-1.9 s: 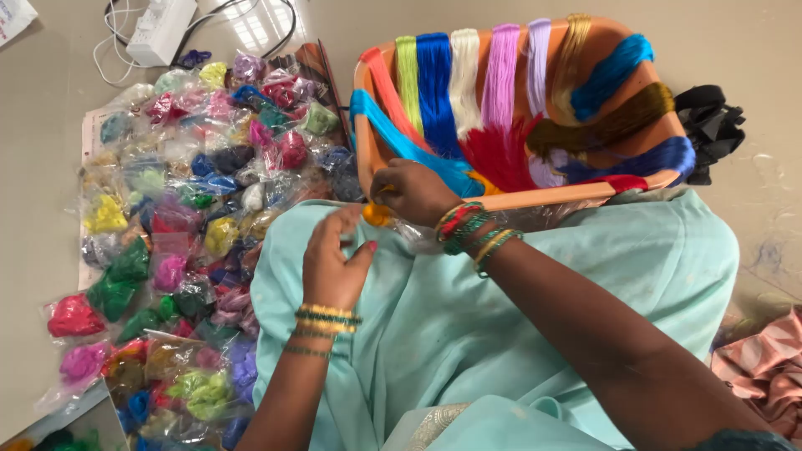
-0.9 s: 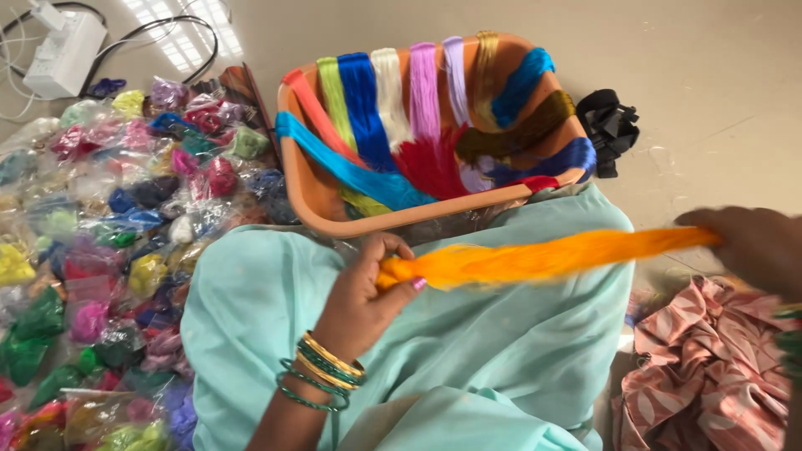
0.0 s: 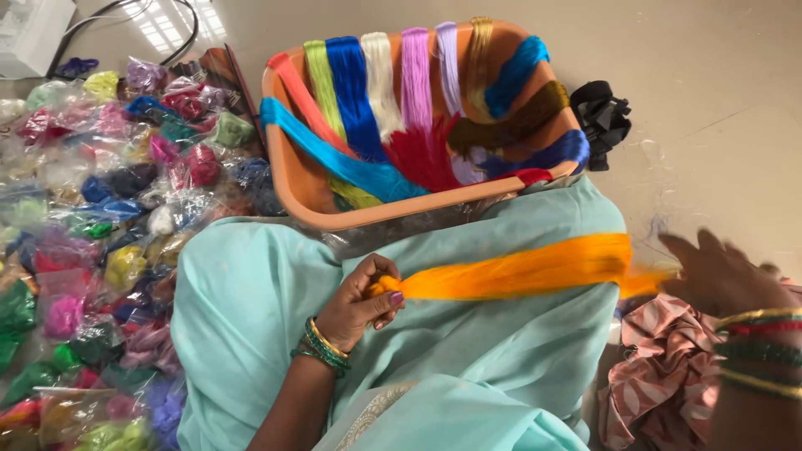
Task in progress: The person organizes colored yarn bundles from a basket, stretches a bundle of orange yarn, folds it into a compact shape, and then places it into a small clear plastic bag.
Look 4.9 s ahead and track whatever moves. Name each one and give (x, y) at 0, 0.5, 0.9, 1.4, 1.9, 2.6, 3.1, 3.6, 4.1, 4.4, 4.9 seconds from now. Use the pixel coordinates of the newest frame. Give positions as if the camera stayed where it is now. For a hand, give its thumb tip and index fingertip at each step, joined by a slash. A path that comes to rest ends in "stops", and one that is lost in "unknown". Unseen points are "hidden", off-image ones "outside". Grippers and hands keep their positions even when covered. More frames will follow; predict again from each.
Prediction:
orange yarn bundle: (526, 272) (481, 260) (511, 266) (512, 262) (520, 261) (545, 256) (508, 266) (479, 249) (489, 259) (456, 246) (500, 257)
left hand: (399, 296)/(395, 281) (374, 286)/(383, 267) (365, 282)/(374, 263) (376, 280)/(388, 255) (367, 260)/(377, 263) (389, 274)/(388, 269) (374, 272)/(373, 266) (367, 269)/(366, 264) (360, 268)/(360, 262) stops
right hand: (671, 286)/(666, 236) (502, 267)/(465, 239) (663, 274)/(666, 229) (414, 272)/(404, 256) (412, 277)/(414, 263) (473, 272)/(455, 256) (647, 255)/(636, 216) (515, 258)/(483, 236) (577, 256)/(568, 202) (475, 253)/(448, 232) unknown

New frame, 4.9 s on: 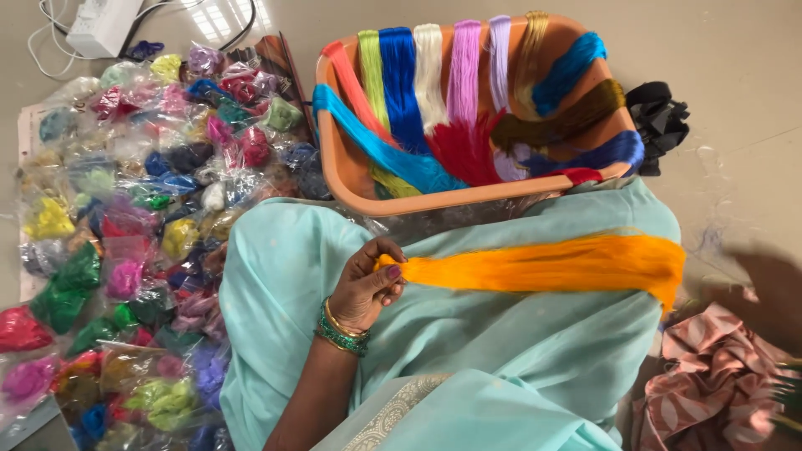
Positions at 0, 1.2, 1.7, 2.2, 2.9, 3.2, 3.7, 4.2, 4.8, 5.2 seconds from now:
orange yarn bundle: (545, 267) (518, 275) (554, 274) (550, 274) (541, 277) (546, 273) (570, 277) (559, 268) (555, 274) (566, 263)
left hand: (396, 268)/(398, 259) (407, 282)/(412, 273) (400, 282)/(403, 277) (402, 282)/(404, 275) (395, 277)/(396, 272) (404, 282)/(405, 276) (401, 281)/(402, 276) (395, 275)/(398, 265) (400, 276)/(401, 268) (400, 282)/(403, 273)

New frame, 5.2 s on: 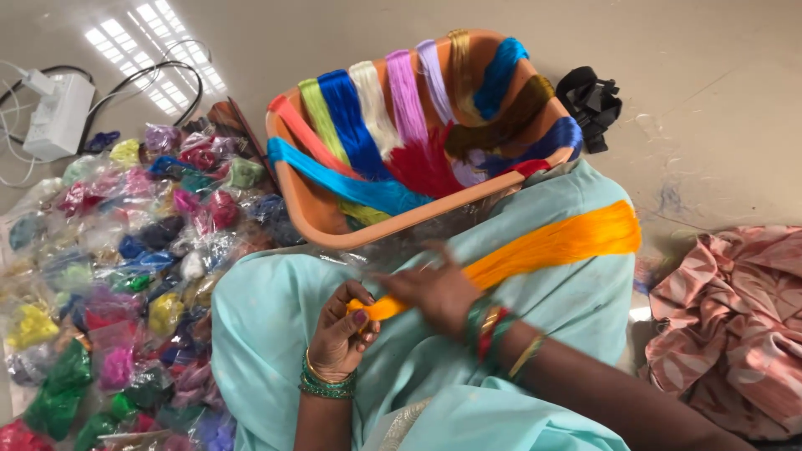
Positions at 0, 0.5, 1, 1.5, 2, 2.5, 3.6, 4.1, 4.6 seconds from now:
orange yarn bundle: (514, 257) (502, 270) (514, 256) (520, 272) (503, 259) (500, 258) (496, 270) (468, 256) (492, 261)
right hand: (424, 298)/(391, 271) (674, 228)/(646, 194) (392, 297)/(376, 267) (671, 213)/(654, 197) (423, 294)/(387, 269) (691, 227)/(680, 194) (661, 223)/(642, 184) (499, 259)/(468, 239) (614, 220)/(599, 172)

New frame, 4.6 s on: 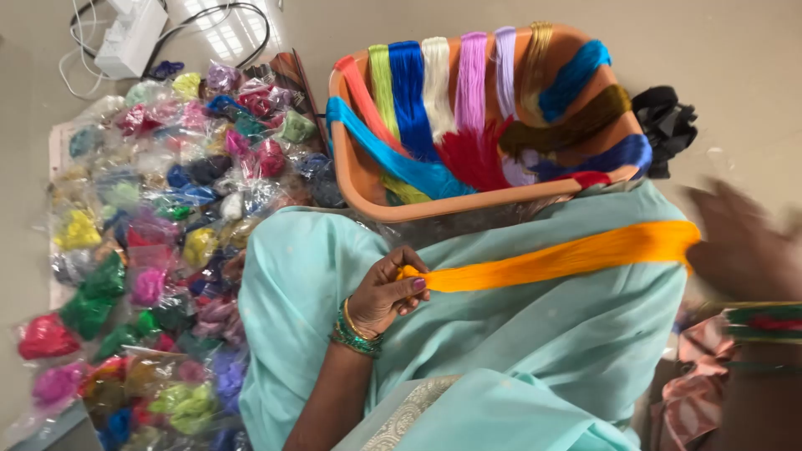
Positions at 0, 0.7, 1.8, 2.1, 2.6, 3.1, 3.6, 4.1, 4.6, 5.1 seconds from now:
orange yarn bundle: (558, 259) (570, 265) (568, 270) (577, 261) stops
right hand: (682, 251)/(681, 199) (728, 241)/(717, 218) (740, 267)/(737, 224) (472, 303)/(461, 235) (724, 234)/(708, 216) (467, 299)/(447, 236) (741, 234)/(721, 201) (458, 308)/(440, 237) (752, 246)/(729, 213) (482, 275)/(460, 243)

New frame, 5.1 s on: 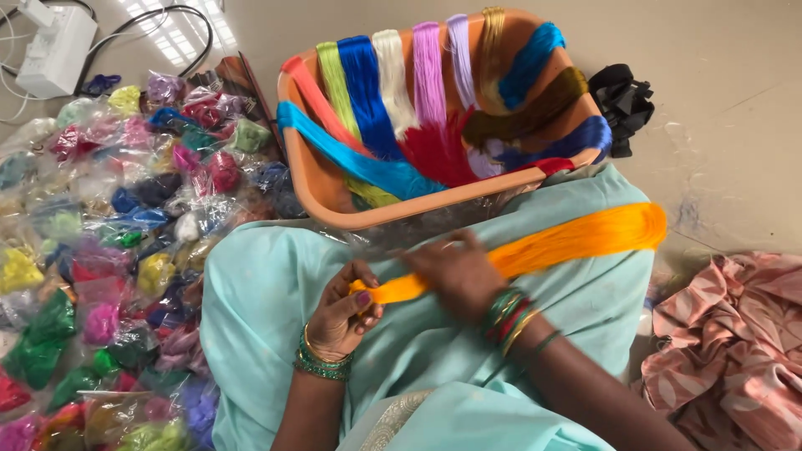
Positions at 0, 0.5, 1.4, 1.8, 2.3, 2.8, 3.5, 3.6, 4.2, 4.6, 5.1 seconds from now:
orange yarn bundle: (526, 254) (522, 268) (518, 260) (503, 265) (494, 253) (504, 273) (517, 270) (512, 270) (501, 265) (521, 270) (494, 261)
left hand: (366, 293)/(368, 285) (374, 291)/(375, 282) (390, 300)/(391, 294) (376, 294)/(379, 287) (367, 290)/(372, 283) (371, 288)/(374, 282) (372, 293)/(377, 286) (369, 292)/(374, 285) (357, 287)/(364, 282) (373, 296)/(378, 290) (364, 295)/(368, 288)
right hand: (442, 280)/(415, 251) (686, 253)/(669, 198) (624, 237)/(614, 209) (604, 267)/(601, 205) (596, 230)/(566, 209) (498, 274)/(483, 218) (665, 251)/(658, 195) (647, 244)/(631, 186) (588, 252)/(559, 228) (664, 244)/(650, 181) (527, 261)/(496, 241)

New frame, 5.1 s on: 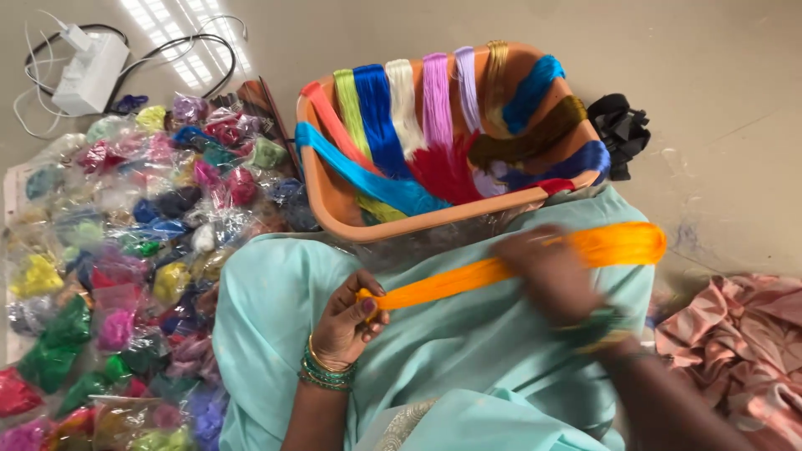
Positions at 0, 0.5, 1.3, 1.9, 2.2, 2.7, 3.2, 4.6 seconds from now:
orange yarn bundle: (495, 268) (521, 273) (526, 271) (520, 276) (400, 135) (397, 121) (386, 139) (525, 288)
left hand: (369, 299)/(373, 294) (371, 296)/(375, 289) (405, 312)/(409, 305) (427, 264)/(429, 254) (293, 9)/(295, 16) outside outside (394, 309)/(395, 305)
right hand: (528, 269)/(497, 249) (660, 250)/(648, 205) (624, 243)/(610, 203) (503, 292)/(488, 187) (465, 196)/(450, 179) (418, 223)/(427, 122) (426, 315)/(420, 274) (660, 259)/(652, 224)

